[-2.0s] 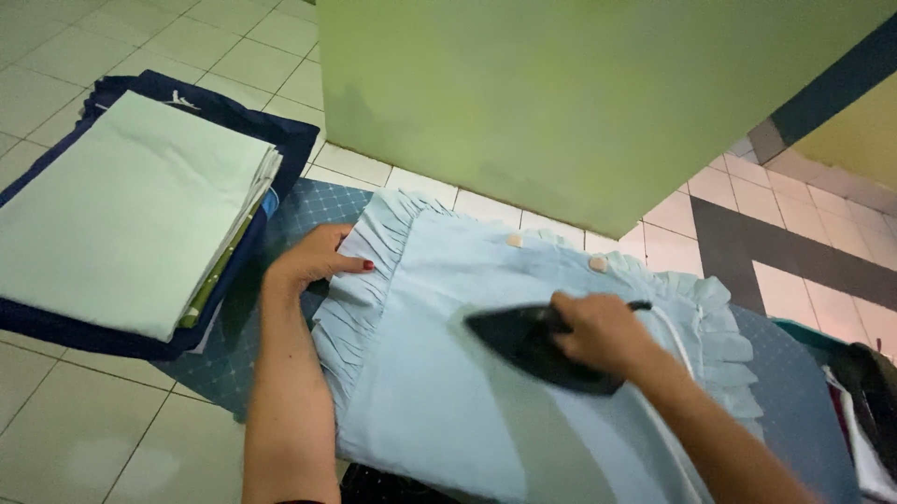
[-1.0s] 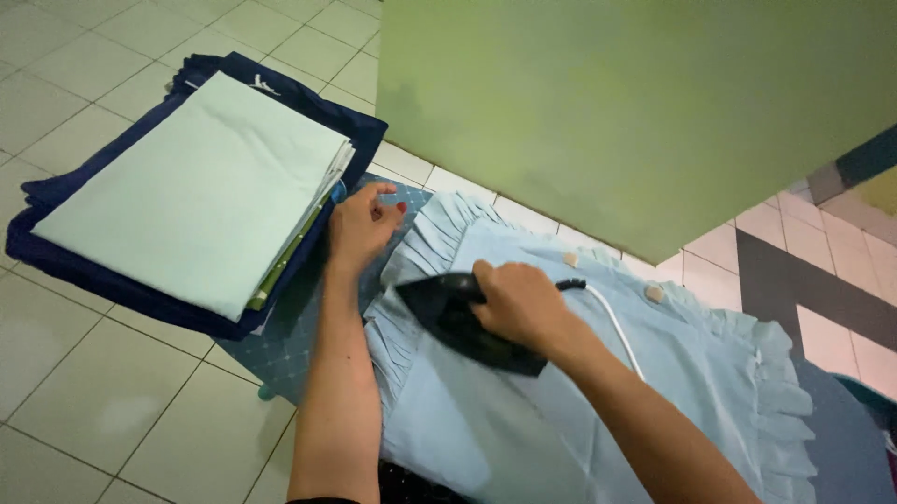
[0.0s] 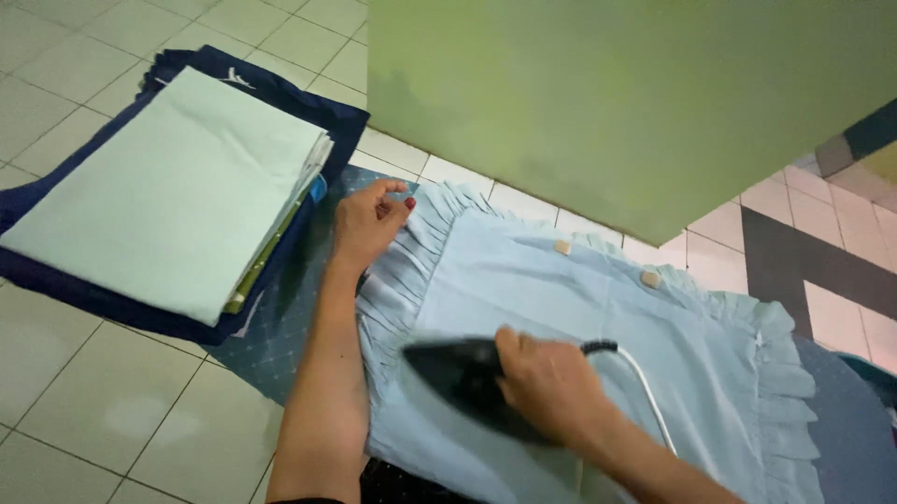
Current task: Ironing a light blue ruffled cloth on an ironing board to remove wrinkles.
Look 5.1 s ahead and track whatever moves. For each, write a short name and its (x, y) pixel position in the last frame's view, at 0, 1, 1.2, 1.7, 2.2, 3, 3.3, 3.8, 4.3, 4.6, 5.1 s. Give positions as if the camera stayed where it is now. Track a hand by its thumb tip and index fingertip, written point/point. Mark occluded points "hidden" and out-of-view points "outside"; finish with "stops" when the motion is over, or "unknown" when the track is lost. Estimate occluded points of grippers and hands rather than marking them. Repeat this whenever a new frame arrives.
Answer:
black clothes iron: (484, 385) (692, 379) (743, 411) (737, 473) (572, 448) (744, 488) (758, 418) (758, 479) (852, 454) (883, 474) (883, 474)
light blue ruffled pillowcase: (577, 367) (577, 367) (577, 367) (577, 367) (577, 367) (577, 367) (577, 367) (565, 384) (565, 379) (557, 375) (552, 382)
left hand: (402, 204)/(407, 193) (437, 238)/(433, 233) (437, 236)/(431, 234) (440, 236)/(431, 234) (436, 235)/(429, 234) (432, 238)/(428, 238) (429, 234)/(424, 230) (404, 210)/(378, 219) (425, 224)/(378, 240) (428, 234)/(386, 226) (411, 217)/(388, 230)
right hand: (504, 377)/(513, 354) (704, 360)/(736, 366) (762, 388)/(794, 406) (758, 464)/(758, 446) (600, 458)/(616, 444) (768, 475)/(786, 470) (780, 402)/(797, 400) (784, 466)/(801, 461) (894, 448)/outside (749, 451)/(784, 433) (739, 459)/(781, 466)

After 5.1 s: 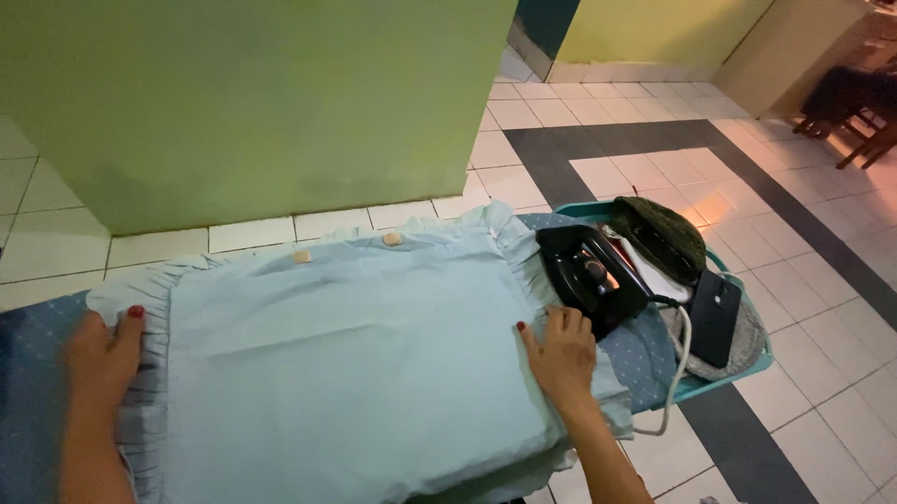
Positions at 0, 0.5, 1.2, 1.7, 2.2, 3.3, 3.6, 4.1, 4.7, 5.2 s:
light blue ruffled pillowcase: (357, 371) (357, 368) (358, 369) (359, 366) (359, 366) (355, 380) (356, 385) (356, 410) (360, 413) (365, 420)
left hand: (136, 313)/(120, 340) (198, 344)/(138, 372) (201, 346)/(142, 375) (199, 345)/(141, 378) (195, 352)/(147, 386) (160, 401)/(132, 423) (145, 400)/(126, 439) (132, 411)/(114, 430) (132, 362)/(109, 399) (171, 342)/(165, 345)
right hand: (524, 326)/(551, 311) (534, 326)/(543, 338) (535, 331)/(553, 319) (543, 326)/(551, 336) (538, 335)/(550, 335) (562, 356)/(596, 338) (580, 364)/(591, 349) (617, 460)/(605, 451) (598, 272)/(619, 260) (594, 208)/(618, 156)

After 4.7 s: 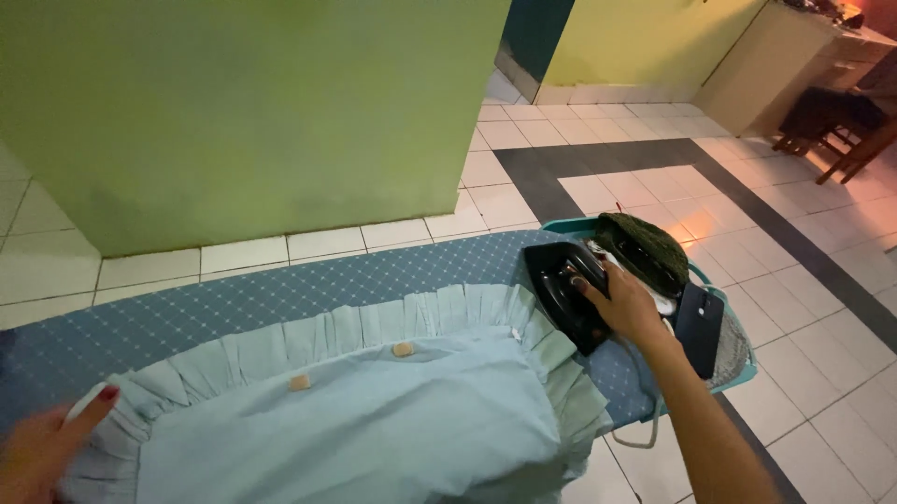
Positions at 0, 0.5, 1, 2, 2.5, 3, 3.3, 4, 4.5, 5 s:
black clothes iron: (572, 293) (572, 293) (572, 293) (516, 372) (512, 362) (419, 389) (257, 435) (270, 354) (467, 324) (507, 324)
light blue ruffled pillowcase: (350, 434) (357, 440) (352, 442) (360, 452) (370, 443) (359, 450) (367, 442) (370, 434) stops
left hand: (119, 386)/(94, 425) (160, 365)/(153, 368) (156, 378)/(143, 375) (155, 411)/(151, 405) (129, 401)/(121, 413) (108, 393)/(96, 414) (93, 394)/(93, 401) (89, 394)/(87, 399) (126, 384)/(110, 400) (157, 389)/(119, 377)
right hand: (582, 288)/(602, 276) (575, 226)/(597, 176) (562, 194)/(582, 123) (536, 362)/(535, 341) (536, 357)/(533, 336) (451, 377)/(442, 357) (292, 409)/(295, 383) (303, 336)/(307, 313) (484, 311)/(483, 287) (520, 301)/(528, 285)

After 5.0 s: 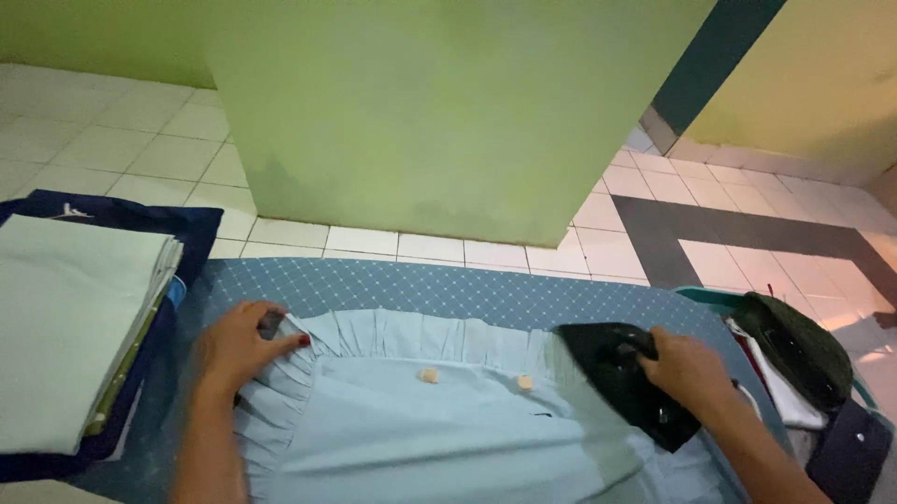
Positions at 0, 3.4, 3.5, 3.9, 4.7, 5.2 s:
black clothes iron: (629, 379) (724, 384) stops
light blue ruffled pillowcase: (469, 441) (610, 58) (597, 207) (479, 356) (529, 251) (466, 377)
left hand: (309, 338)/(283, 319) (308, 136)/(308, 135) (322, 216)/(322, 216) (319, 452)/(335, 405) (245, 196)/(286, 156) (231, 442)/(270, 426)

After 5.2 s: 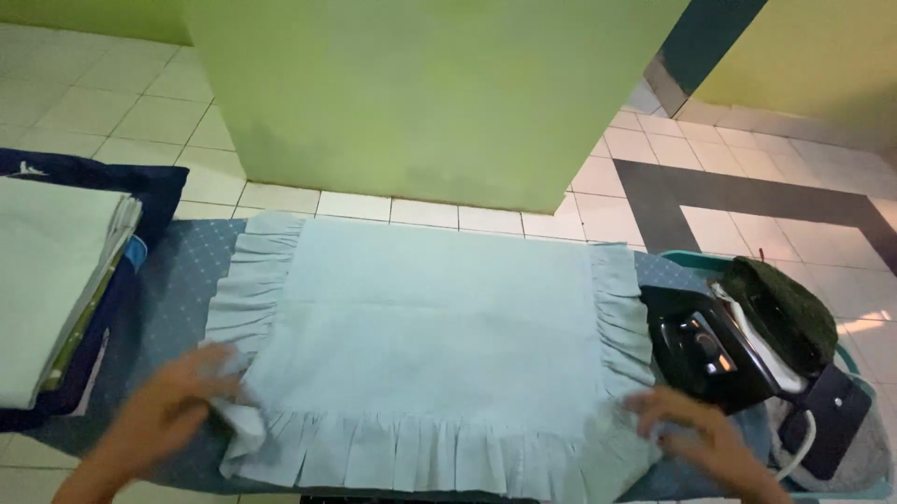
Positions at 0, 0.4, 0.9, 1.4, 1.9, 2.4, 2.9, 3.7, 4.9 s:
black clothes iron: (704, 349) (704, 349) (704, 349) (704, 349) (692, 353) (636, 359) (487, 433) (469, 458) (283, 418)
light blue ruffled pillowcase: (437, 343) (433, 341) (421, 343) (416, 336) (423, 343) (433, 342) stops
left hand: (204, 405)/(243, 389) (274, 272)/(246, 261) (230, 326)/(212, 334) (233, 376)/(219, 385) (185, 379)/(175, 411) (207, 356)/(177, 395) (197, 350)/(186, 379) (170, 399)/(162, 447) (100, 460)/(89, 447)
right hand: (661, 434)/(640, 425) (527, 341)/(538, 302) (594, 416)/(640, 387) (600, 413)/(625, 386) (699, 332)/(725, 324) (637, 349)/(651, 332) (507, 439)/(510, 410) (501, 502)/(500, 467) (292, 413)/(296, 383)

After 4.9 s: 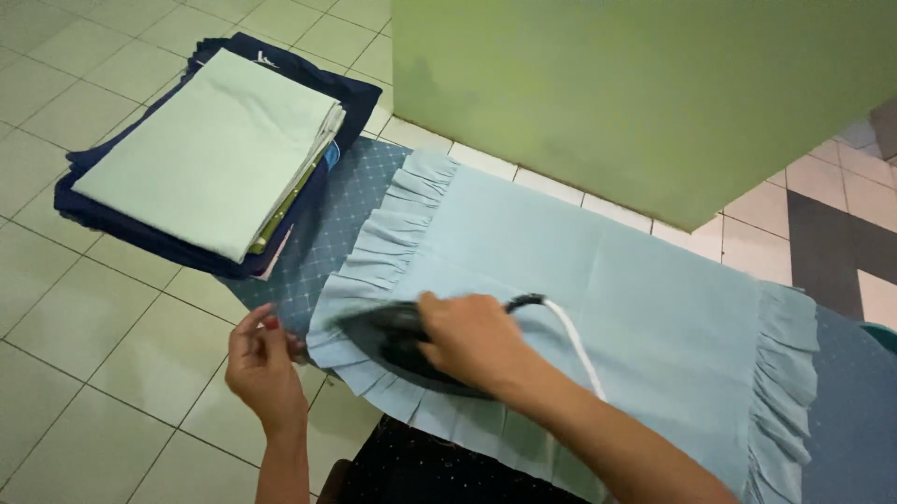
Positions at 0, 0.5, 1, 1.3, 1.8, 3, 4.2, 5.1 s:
black clothes iron: (418, 346) (506, 364) (733, 435) (612, 371) (452, 287) (547, 341) (610, 353) (759, 303)
left hand: (278, 322)/(272, 309) (412, 330)/(415, 320) (431, 341)/(421, 340) (425, 337)/(419, 341) (406, 341)/(407, 344) (423, 313)/(411, 330) (501, 249)/(496, 217) (505, 251)/(496, 218)
right hand: (429, 345)/(439, 319) (519, 363)/(527, 336) (763, 430)/(767, 407) (635, 366)/(644, 352) (474, 271)/(480, 254) (558, 330)/(575, 314) (635, 344)/(637, 318) (785, 291)/(802, 291)

